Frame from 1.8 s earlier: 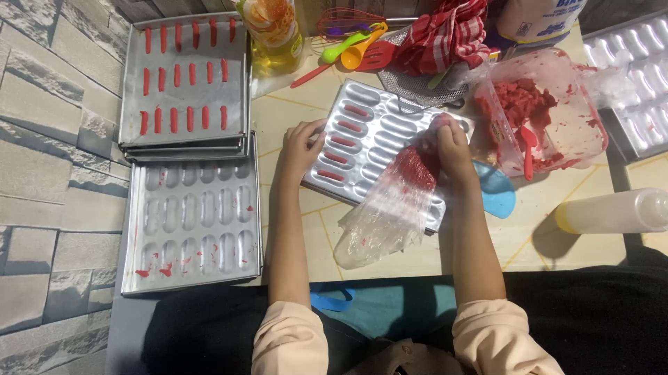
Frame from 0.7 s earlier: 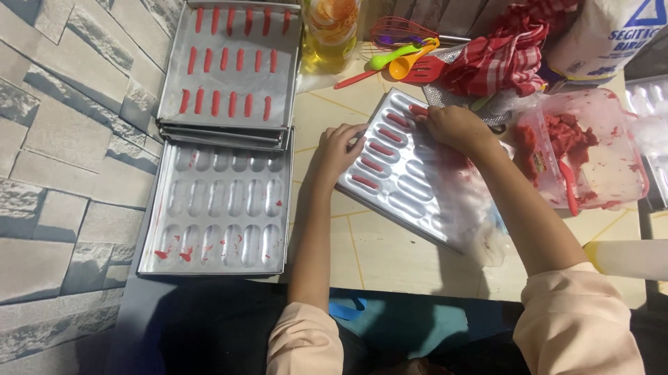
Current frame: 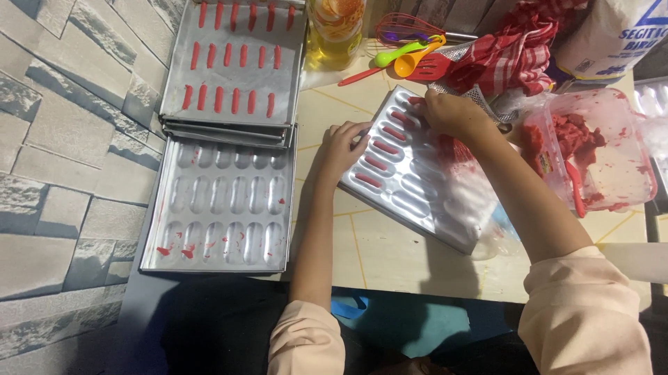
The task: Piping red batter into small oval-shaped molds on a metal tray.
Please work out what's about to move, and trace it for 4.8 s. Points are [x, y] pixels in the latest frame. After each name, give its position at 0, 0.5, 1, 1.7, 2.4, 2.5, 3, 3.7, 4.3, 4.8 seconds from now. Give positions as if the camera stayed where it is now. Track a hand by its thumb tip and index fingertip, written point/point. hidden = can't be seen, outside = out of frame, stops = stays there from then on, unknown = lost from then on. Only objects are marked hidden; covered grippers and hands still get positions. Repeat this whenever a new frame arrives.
clear piping bag of red batter: [458, 156] [455, 155] [455, 154] [458, 152] [461, 153] [461, 153] [461, 151] [492, 238] [499, 232] [496, 233]
right hand: [431, 134]/[428, 110] [415, 114]/[433, 105] [422, 105]/[431, 106] [426, 105]/[432, 109] [437, 114]/[440, 113] [445, 114]/[449, 115] [443, 112]/[456, 117] [460, 196]/[424, 191] [427, 222]/[423, 209] [406, 210]/[422, 206]

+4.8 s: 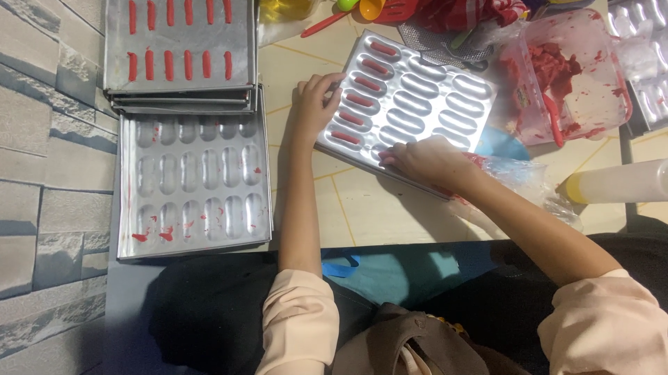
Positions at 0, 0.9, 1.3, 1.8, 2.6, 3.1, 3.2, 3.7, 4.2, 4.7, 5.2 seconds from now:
clear piping bag of red batter: [477, 171] [474, 171] [472, 178] [469, 186] [467, 193] [472, 185] [471, 185] [457, 180] [452, 176] [457, 179] [463, 182]
right hand: [386, 160]/[403, 155] [385, 158]/[401, 154] [384, 161]/[397, 157] [389, 163]/[399, 163] [403, 172]/[411, 166] [436, 147]/[437, 139] [431, 143]/[433, 137] [407, 146]/[409, 143] [403, 163]/[398, 141] [399, 152]/[397, 146] [416, 154]/[405, 148]

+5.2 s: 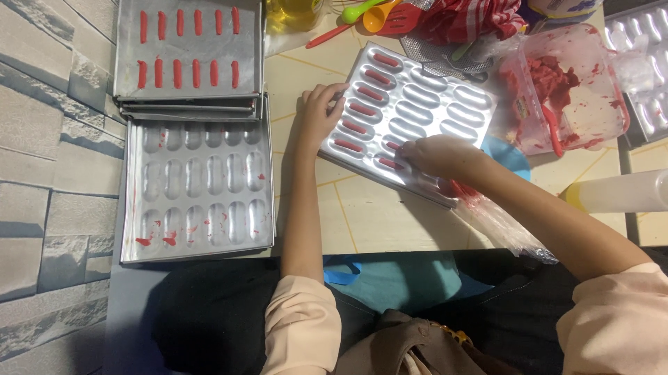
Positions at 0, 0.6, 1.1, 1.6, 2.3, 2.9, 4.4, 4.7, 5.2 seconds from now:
clear piping bag of red batter: [464, 190] [467, 190] [479, 192] [485, 196] [484, 197] [488, 185] [486, 184] [487, 183] [481, 184]
right hand: [418, 161]/[407, 155] [442, 161]/[428, 154] [422, 165]/[427, 158] [470, 161]/[470, 158] [456, 141]/[453, 144] [458, 138]/[453, 134] [443, 157]/[448, 138] [439, 154]/[446, 138] [430, 139]/[452, 140]

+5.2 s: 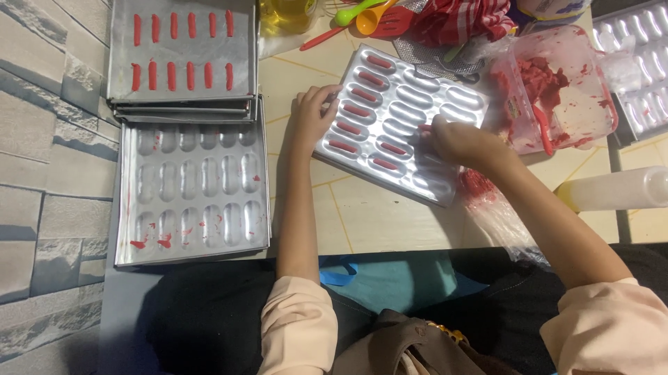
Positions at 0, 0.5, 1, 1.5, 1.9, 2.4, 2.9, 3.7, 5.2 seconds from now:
clear piping bag of red batter: [476, 182] [460, 175] [456, 173] [462, 172] [468, 174] [471, 174] [473, 177] [480, 175] [464, 187]
left hand: [340, 103]/[341, 91] [340, 102]/[341, 91] [339, 100]/[341, 89] [340, 102]/[342, 88] [340, 102]/[341, 90] [339, 101]/[340, 90] [339, 102]/[340, 90] [339, 100]/[341, 88] [416, 148]/[416, 131]
right hand: [425, 139]/[446, 139] [410, 146]/[413, 134] [411, 147]/[398, 137] [406, 142]/[403, 134] [414, 143]/[414, 135] [421, 144]/[422, 138] [442, 141]/[436, 145] [419, 144]/[426, 148] [465, 162]/[473, 170]

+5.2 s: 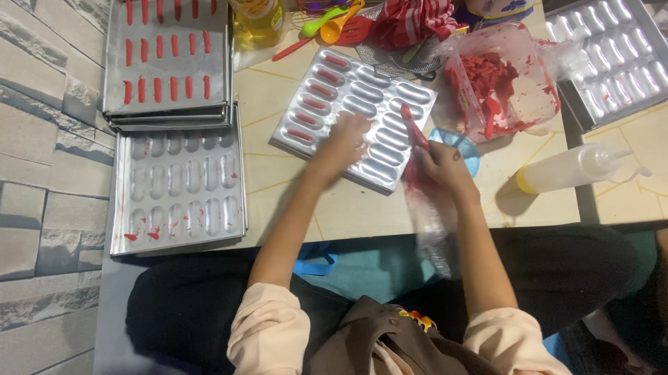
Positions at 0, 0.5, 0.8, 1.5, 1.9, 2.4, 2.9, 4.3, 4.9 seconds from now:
clear piping bag of red batter: [421, 177] [412, 173] [403, 174] [413, 179] [407, 176] [408, 168] [410, 170] [418, 170] [415, 175]
metal tray with oval molds: [354, 120] [351, 111] [336, 113] stops
blue plastic scraper: [459, 151] [466, 157] [453, 158] [450, 206] [432, 158] [419, 148] [411, 154] [427, 156] [428, 151]
left hand: [373, 143]/[372, 128] [373, 182]/[385, 171] [393, 208]/[405, 198] [398, 212]/[402, 202] [410, 230]/[411, 209] [390, 195]/[400, 178] [415, 193]/[410, 197] [417, 197]/[426, 195] [414, 203]/[422, 200]
right hand: [416, 153]/[426, 161] [445, 163]/[453, 149] [465, 175]/[469, 166] [456, 246]/[450, 200] [453, 173]/[454, 165] [445, 169]/[423, 140] [431, 166]/[420, 155] [436, 172]/[427, 157] [435, 162]/[424, 150]

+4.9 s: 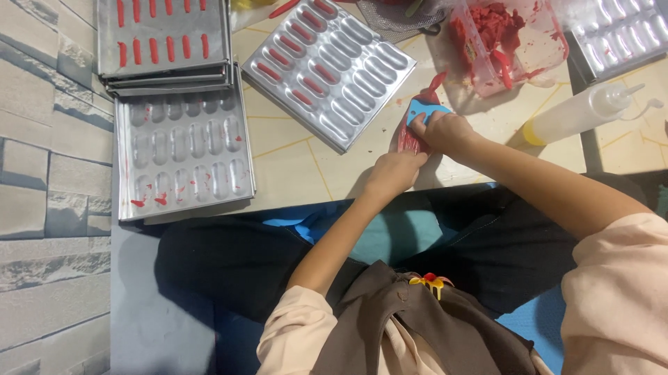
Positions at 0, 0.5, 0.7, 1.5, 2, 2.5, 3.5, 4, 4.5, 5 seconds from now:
clear piping bag of red batter: [413, 135] [414, 139] [412, 136] [409, 142] [409, 145] [411, 146] [419, 141] [416, 134] [420, 117] [400, 112]
blue plastic scraper: [426, 114] [423, 110] [412, 122] [413, 110] [415, 109] [413, 109] [483, 137] stops
left hand: [414, 163]/[422, 160] [401, 168]/[412, 165] [405, 165]/[413, 164] [409, 171]/[417, 168] [407, 176]/[414, 174] [409, 180]/[414, 177] [411, 167]/[417, 164] [404, 187]/[411, 164] [299, 108]/[289, 89] [284, 58]/[270, 41]
right hand: [433, 124]/[422, 112] [445, 118]/[430, 104] [433, 143]/[416, 121] [420, 121]/[411, 108] [421, 122]/[411, 108] [420, 119]/[409, 107] [442, 133]/[431, 155] [438, 81]/[420, 90] [438, 65]/[435, 58] [365, 76]/[381, 77]

